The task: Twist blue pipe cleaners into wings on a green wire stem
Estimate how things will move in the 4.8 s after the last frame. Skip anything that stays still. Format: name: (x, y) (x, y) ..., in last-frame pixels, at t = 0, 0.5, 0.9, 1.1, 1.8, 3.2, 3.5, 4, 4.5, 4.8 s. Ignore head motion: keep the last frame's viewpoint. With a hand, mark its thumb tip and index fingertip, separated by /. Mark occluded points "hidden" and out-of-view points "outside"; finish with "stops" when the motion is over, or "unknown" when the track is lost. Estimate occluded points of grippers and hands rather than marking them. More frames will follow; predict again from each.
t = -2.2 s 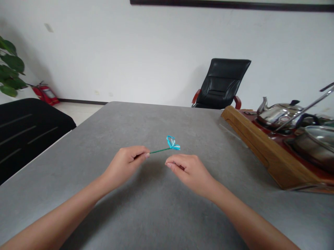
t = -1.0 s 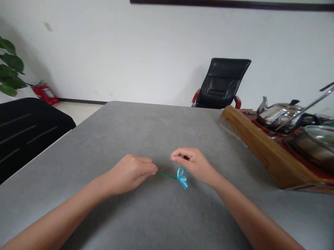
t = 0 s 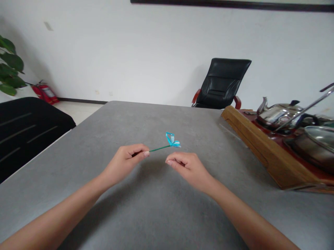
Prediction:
blue pipe cleaner craft on green wire stem: (166, 146) (177, 170) (175, 182) (172, 173) (166, 148) (168, 153) (167, 147) (167, 147) (179, 175) (178, 176)
left hand: (149, 153)/(149, 159) (155, 168)/(153, 177) (155, 174)/(153, 183) (153, 169)/(151, 176) (150, 155)/(148, 161) (148, 158)/(149, 158) (145, 154)/(147, 154) (145, 154)/(148, 154) (151, 169)/(158, 170) (152, 171)/(156, 172)
right hand: (169, 161)/(168, 168) (169, 161)/(169, 167) (171, 161)/(172, 167) (172, 160)/(172, 166) (168, 165)/(166, 171) (173, 160)/(172, 165) (171, 166)/(167, 170) (170, 163)/(168, 169) (172, 159)/(171, 164) (173, 157)/(173, 162)

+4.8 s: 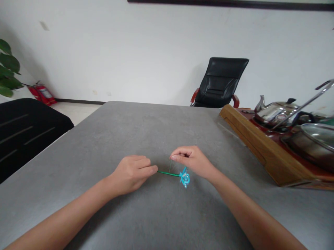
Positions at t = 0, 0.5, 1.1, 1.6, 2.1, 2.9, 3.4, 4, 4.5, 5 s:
blue pipe cleaner craft on green wire stem: (177, 175) (166, 159) (164, 146) (174, 163) (177, 175) (166, 151) (167, 150) (171, 160) (170, 159) (172, 165)
left hand: (151, 170)/(154, 172) (147, 161)/(150, 161) (145, 154)/(147, 156) (150, 164)/(154, 164) (150, 170)/(155, 171) (146, 157)/(148, 157) (148, 157)/(150, 159) (149, 164)/(154, 162) (149, 163)/(153, 162) (150, 166)/(155, 165)
right hand: (172, 157)/(171, 161) (173, 158)/(171, 164) (170, 164)/(169, 171) (170, 162)/(171, 166) (172, 157)/(172, 161) (171, 160)/(168, 167) (167, 161)/(165, 166) (165, 161)/(165, 167) (166, 161)/(168, 168) (166, 161)/(166, 165)

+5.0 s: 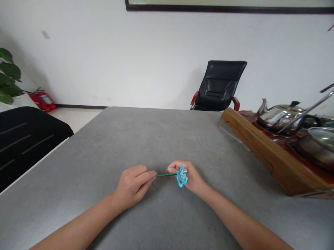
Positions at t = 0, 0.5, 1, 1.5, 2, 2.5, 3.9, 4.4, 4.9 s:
blue pipe cleaner craft on green wire stem: (175, 175) (175, 175) (174, 171) (174, 172) (174, 171) (174, 171) (173, 170) stops

